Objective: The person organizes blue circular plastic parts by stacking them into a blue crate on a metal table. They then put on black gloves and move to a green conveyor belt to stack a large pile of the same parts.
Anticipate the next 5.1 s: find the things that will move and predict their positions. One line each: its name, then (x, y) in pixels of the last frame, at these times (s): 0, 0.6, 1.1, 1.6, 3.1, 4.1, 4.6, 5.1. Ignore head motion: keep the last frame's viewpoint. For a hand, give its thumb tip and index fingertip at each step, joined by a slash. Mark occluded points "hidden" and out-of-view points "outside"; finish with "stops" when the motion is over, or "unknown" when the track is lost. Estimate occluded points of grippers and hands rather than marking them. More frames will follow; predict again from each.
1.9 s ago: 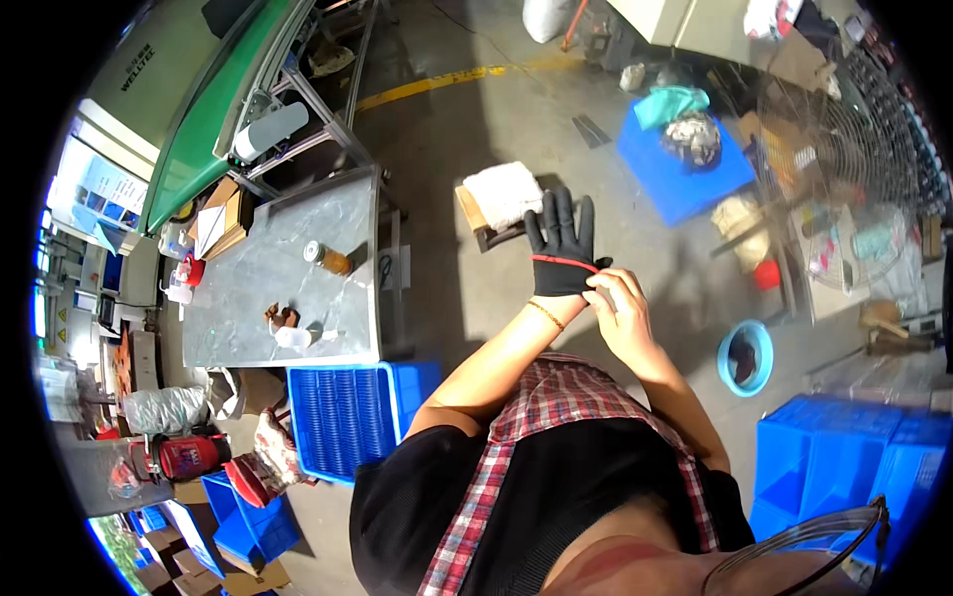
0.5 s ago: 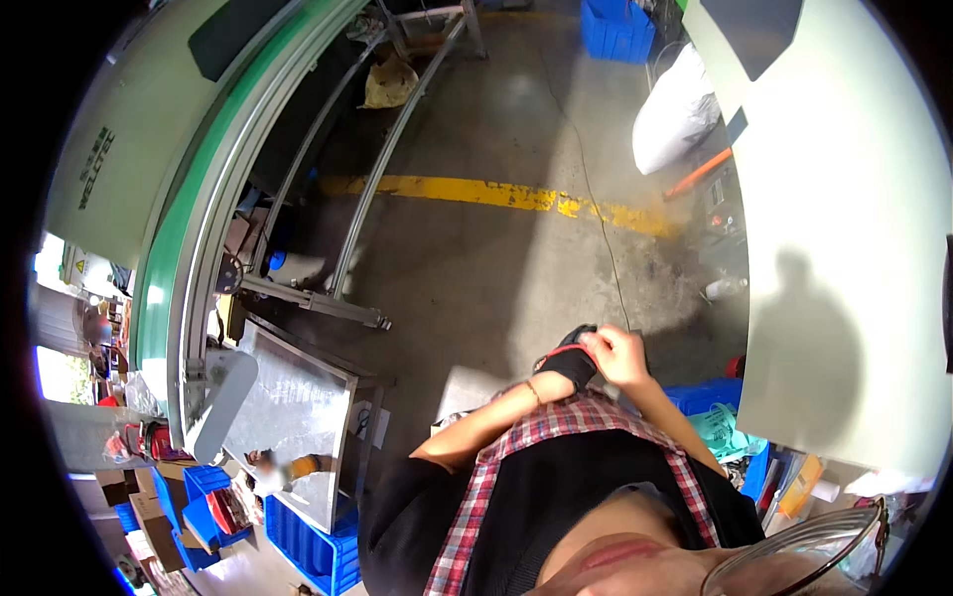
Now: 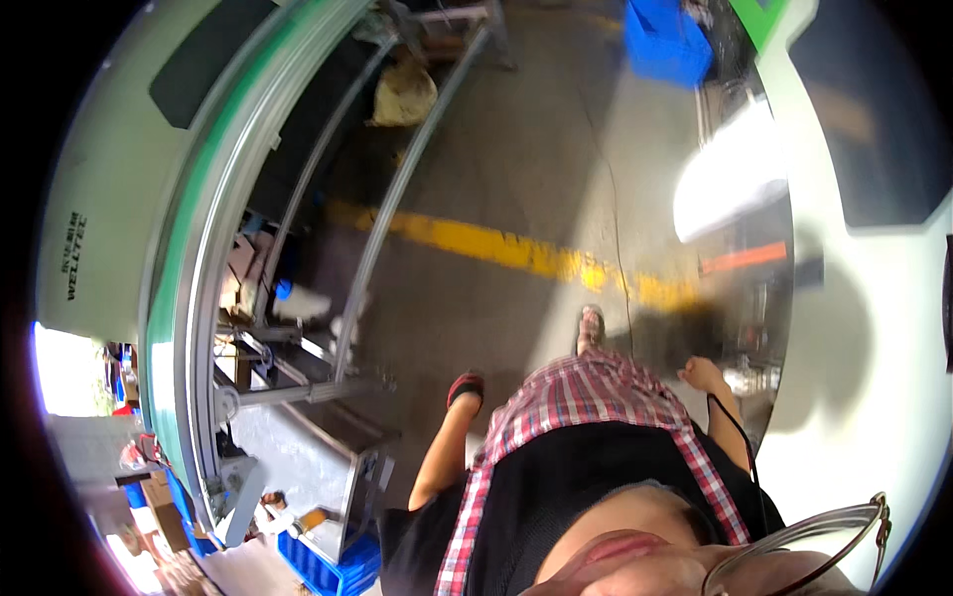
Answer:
left hand: (475, 396)/(476, 393) (469, 283)/(467, 283) (432, 90)/(434, 89) outside outside outside outside outside
right hand: (680, 372)/(689, 368) (554, 93)/(556, 90) (540, 41)/(543, 43) outside outside outside outside outside

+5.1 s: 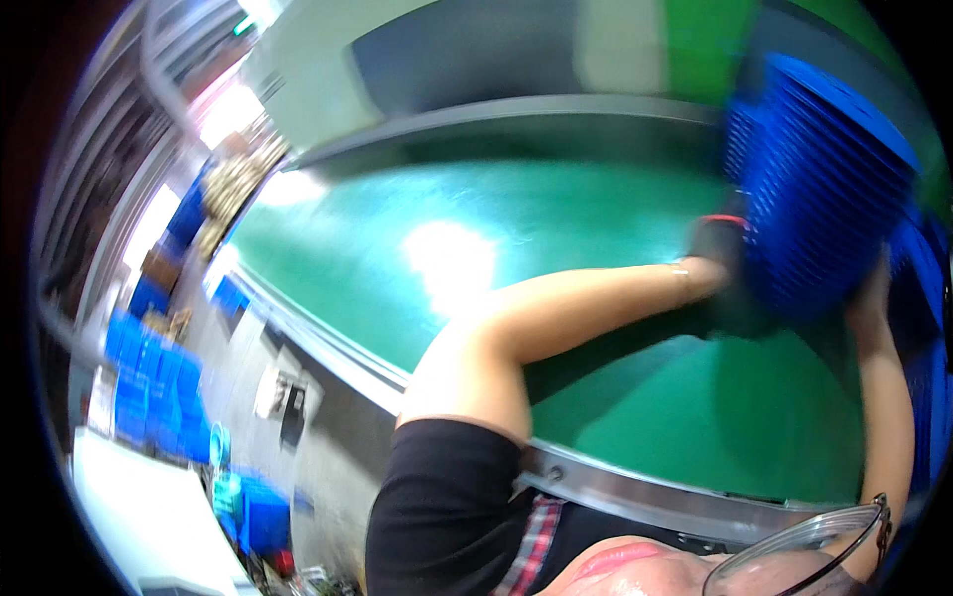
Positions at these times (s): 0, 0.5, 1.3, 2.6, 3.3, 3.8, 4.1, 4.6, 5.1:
stack of blue round plastic lids: (826, 156) (819, 140) (670, 35) (782, 44) (777, 52) outside outside (252, 162) (171, 319)
stack of blue round plastic lids: (809, 253) (796, 243) (671, 149) (777, 95) (776, 101) (714, 56) (596, 58) (282, 229) (214, 355)
stack of blue round plastic lids: (740, 142) (740, 142) (740, 142) (740, 142) (772, 162) (722, 135) (624, 142) (350, 258) (259, 379)
left hand: (748, 231)/(746, 227) (726, 154)/(743, 173) (571, 33)/(616, 61) (714, 36)/(721, 57) (717, 73)/(733, 89) (649, 59)/(677, 75) (508, 73)/(564, 86) (227, 249)/(270, 222) (194, 387)/(213, 368)
right hand: (873, 223)/(852, 208) (872, 216)/(841, 199) (763, 62)/(711, 59) (841, 76)/(812, 71) (832, 113)/(801, 107) (784, 71)/(750, 65) (680, 41)/(638, 48) (327, 143)/(317, 160) (221, 321)/(214, 330)

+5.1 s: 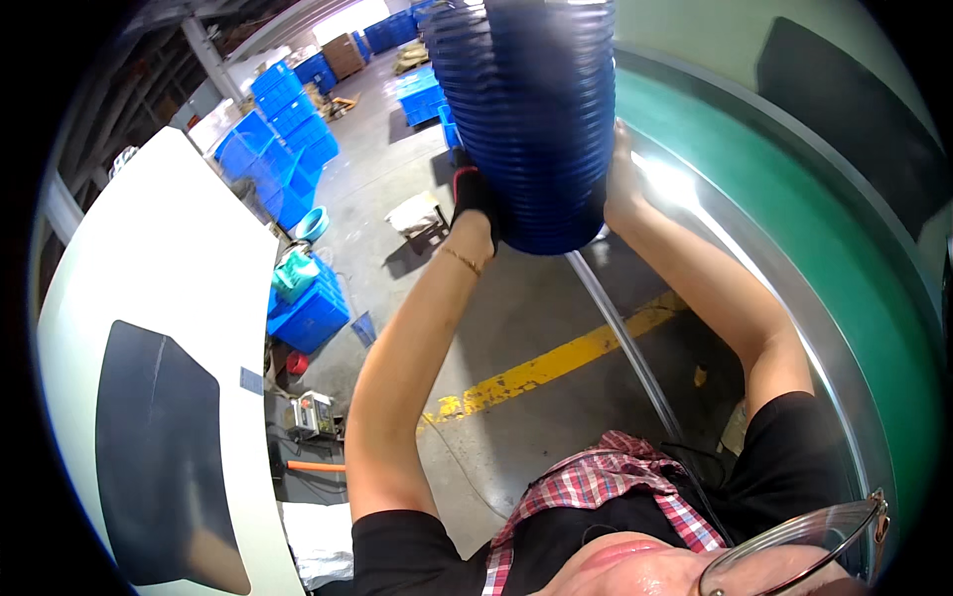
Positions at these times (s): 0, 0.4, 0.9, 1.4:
stack of blue round plastic lids: (521, 52) (394, 116) (370, 154) (372, 139)
stack of blue round plastic lids: (536, 142) (420, 172) (390, 181) (382, 164)
stack of blue round plastic lids: (548, 213) (447, 223) (412, 214) (395, 183)
left hand: (461, 153)/(500, 154) (382, 199)/(404, 197) (368, 213)/(379, 207) (362, 178)/(370, 176)
right hand: (621, 122)/(577, 118) (483, 147)/(461, 158) (427, 150)/(416, 156) (408, 134)/(405, 137)

